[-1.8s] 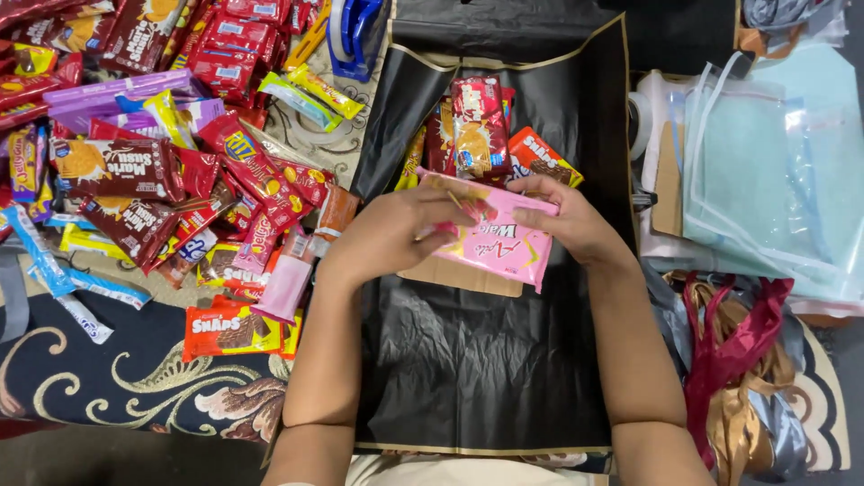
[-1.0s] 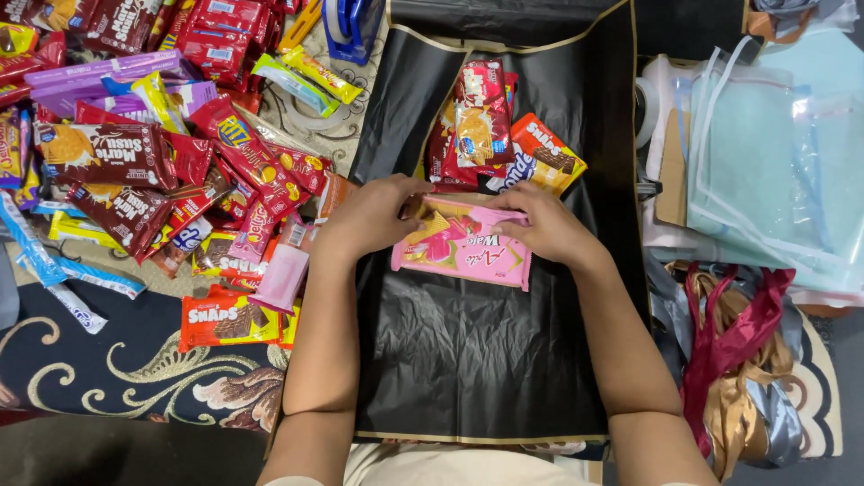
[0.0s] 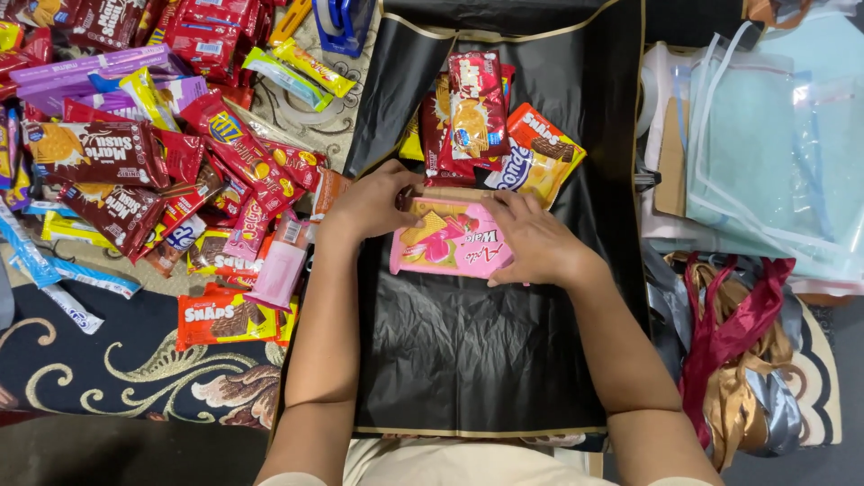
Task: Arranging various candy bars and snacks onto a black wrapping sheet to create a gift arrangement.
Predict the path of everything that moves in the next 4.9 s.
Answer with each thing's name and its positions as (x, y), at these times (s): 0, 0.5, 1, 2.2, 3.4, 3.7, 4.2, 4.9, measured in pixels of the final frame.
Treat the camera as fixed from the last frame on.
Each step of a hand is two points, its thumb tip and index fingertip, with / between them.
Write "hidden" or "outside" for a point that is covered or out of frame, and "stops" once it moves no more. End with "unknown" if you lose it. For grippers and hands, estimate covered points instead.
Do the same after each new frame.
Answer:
black wrapping sheet with gold border: (478, 239) (478, 239) (478, 239) (468, 238) (450, 240) stops
left hand: (418, 225)/(423, 185) (415, 234)/(420, 193) (415, 236)/(419, 191) (352, 184)/(348, 150) (403, 244)/(402, 196) (404, 237)/(406, 200) (405, 239)/(408, 199) (411, 228)/(407, 197)
right hand: (491, 285)/(483, 201) (493, 290)/(483, 206) (524, 276)/(523, 216) (481, 288)/(460, 224) (510, 271)/(503, 211) (517, 265)/(512, 214) (508, 274)/(505, 231) (559, 178)/(566, 168)

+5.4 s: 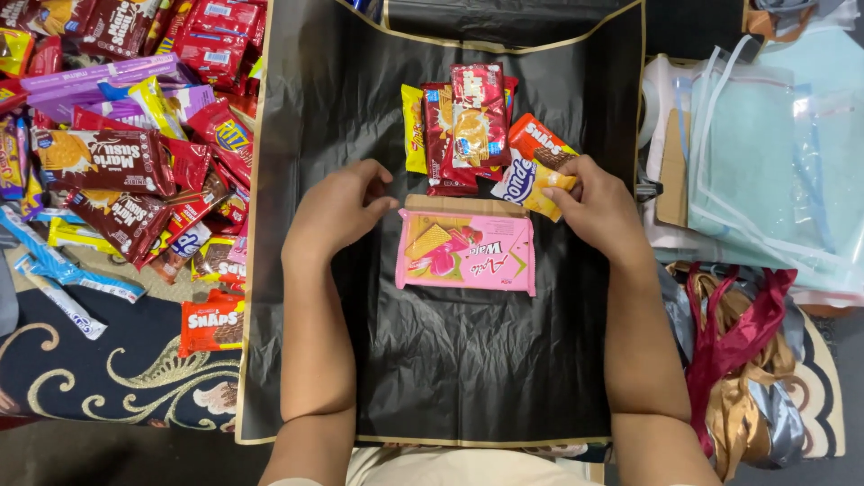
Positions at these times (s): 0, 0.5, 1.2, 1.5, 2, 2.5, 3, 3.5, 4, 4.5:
black wrapping sheet with gold border: (454, 246) (453, 245) (471, 248) (472, 247) (474, 248) (471, 247) (469, 246) (468, 244) (459, 245) (470, 248)
yellow and white Ronde snack packet: (535, 186) (555, 152) (559, 151) stops
left hand: (387, 205)/(387, 184) (311, 174)/(248, 112) (430, 196)/(442, 126) (435, 197)/(441, 129) (446, 205)/(453, 148) (429, 198)/(444, 135) (407, 186)/(421, 120) (387, 179)/(398, 108) (329, 166)/(316, 92) (435, 218)/(453, 152)
right hand: (550, 194)/(561, 179) (574, 170)/(595, 145) (566, 164)/(584, 152) (560, 168)/(577, 154) (558, 172)/(572, 155) (545, 177)/(557, 161) (510, 227)/(504, 207) (505, 243)/(504, 236) (496, 274)/(499, 258) (494, 274)/(496, 256)

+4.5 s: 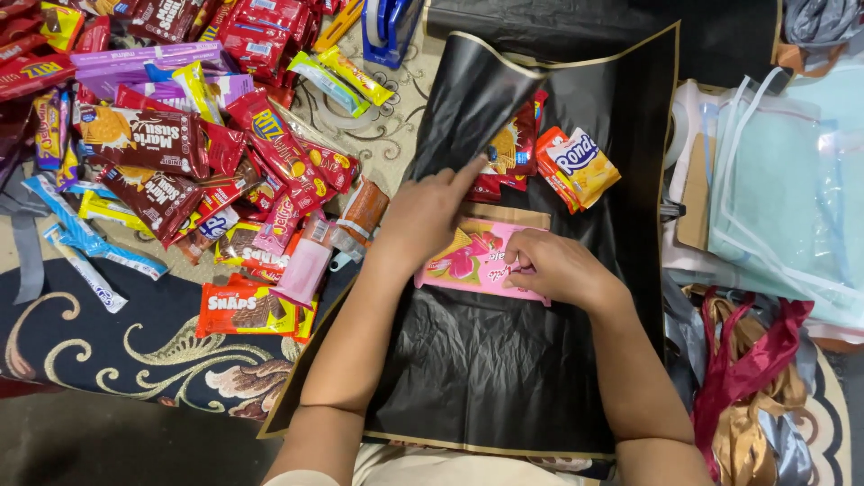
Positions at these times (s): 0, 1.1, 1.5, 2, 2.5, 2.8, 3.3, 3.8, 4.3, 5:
black wrapping sheet with gold border: (487, 255) (477, 252) (469, 245) stops
bundle of long purple snack bars: (149, 68) (149, 68) (149, 68) (148, 69) (320, 104) (452, 132) (479, 182) (473, 184) (474, 187) (500, 175)
left hand: (458, 223)/(482, 159) (368, 148)/(359, 110) (218, 96)/(223, 76) (199, 76)/(215, 59) unknown
right hand: (511, 283)/(515, 265) (512, 282)/(514, 263) (510, 279)/(513, 262) (505, 282)/(513, 262) (505, 262)/(509, 246) (505, 226)/(552, 155) (497, 216)/(503, 182) (497, 223)/(499, 191) (495, 230)/(499, 195) (533, 195)/(523, 194)

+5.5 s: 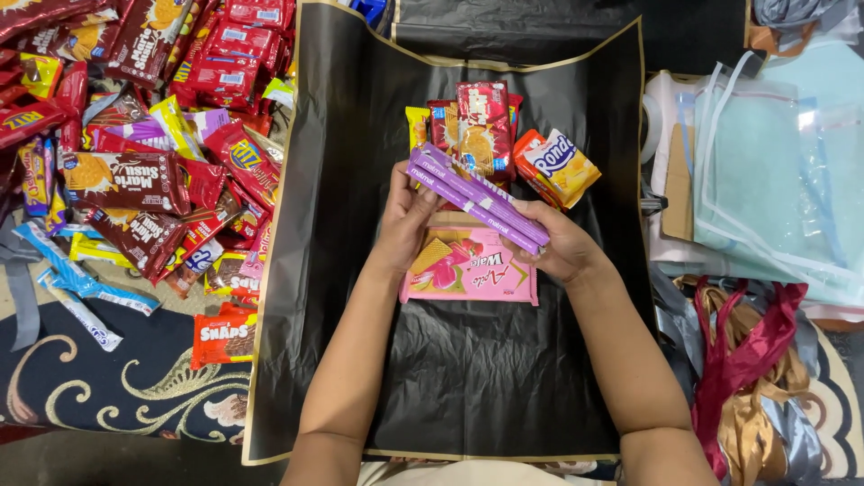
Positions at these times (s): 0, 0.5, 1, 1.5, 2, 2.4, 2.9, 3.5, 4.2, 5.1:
bundle of long purple snack bars: (478, 200) (475, 210) (478, 204) (472, 210) (471, 216) (471, 215) (469, 216) (469, 217) (466, 214) (474, 214)
left hand: (435, 193)/(427, 169) (434, 204)/(411, 159) (443, 204)/(426, 182) (428, 262)/(418, 191) (435, 254)/(429, 199) (436, 229)/(431, 202) (445, 233)/(430, 206) (440, 213)/(432, 202) (438, 206)/(431, 199) (440, 219)/(432, 189)
right hand: (510, 199)/(502, 223) (509, 205)/(504, 227) (499, 222)/(502, 194) (496, 218)/(490, 195) (479, 249)/(482, 203) (478, 251)/(482, 203) (483, 226)/(481, 205) (480, 224)/(482, 204) (487, 220)/(481, 199) (504, 244)/(499, 195)

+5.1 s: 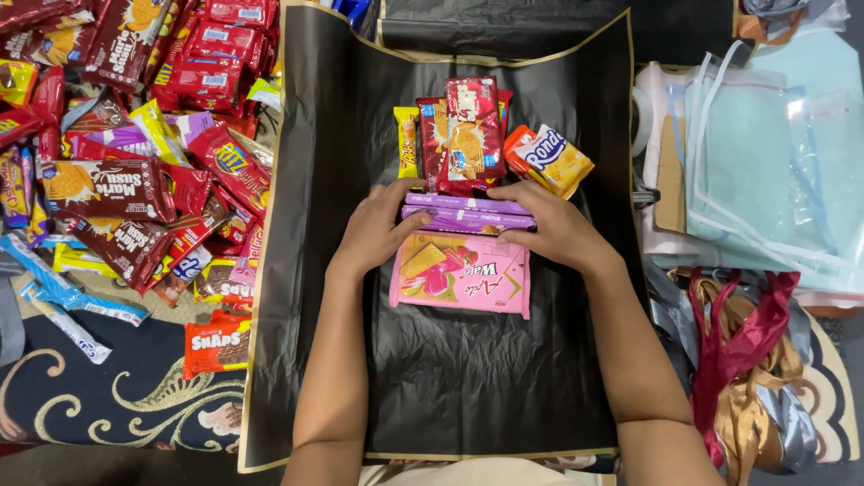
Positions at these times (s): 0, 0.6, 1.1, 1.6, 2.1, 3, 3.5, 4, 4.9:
left hand: (433, 219)/(425, 189) (432, 227)/(435, 200) (432, 229)/(431, 200) (432, 234)/(429, 204) (428, 228)/(428, 203) (433, 229)/(428, 202) (425, 232)/(431, 200) (426, 231)/(434, 201) (418, 219)/(440, 198)
right hand: (498, 243)/(492, 194) (490, 237)/(486, 202) (494, 235)/(492, 202) (522, 234)/(520, 204) (532, 228)/(517, 202) (530, 244)/(522, 186) (510, 237)/(504, 206) (510, 236)/(508, 206) (469, 322)/(452, 279)

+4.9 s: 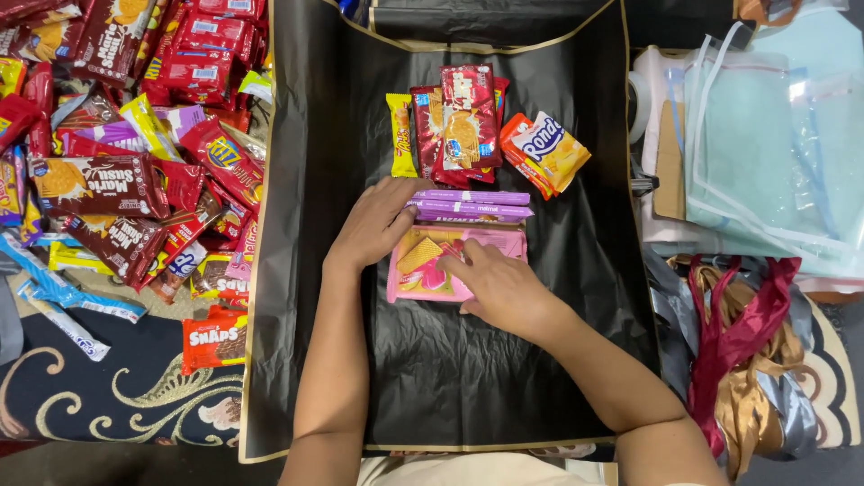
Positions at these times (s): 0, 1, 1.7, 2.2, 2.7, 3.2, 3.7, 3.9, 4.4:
yellow and white Ronde snack packet: (553, 147) (553, 147) (553, 147) (553, 147) (552, 148) (555, 145) (549, 140) (501, 195) (421, 256)
left hand: (413, 209)/(436, 187) (421, 207)/(437, 187) (420, 207)/(437, 188) (422, 213)/(434, 189) (419, 212)/(433, 190) (421, 213)/(436, 190) (420, 210)/(435, 190) (403, 195)/(432, 189) (399, 193)/(433, 189)
right hand: (467, 312)/(449, 269) (472, 298)/(452, 247) (478, 286)/(474, 247) (480, 283)/(473, 243) (540, 195)/(537, 180) (535, 154)/(538, 141) (539, 169)/(558, 125) (478, 222)/(509, 169) (404, 281)/(432, 238)

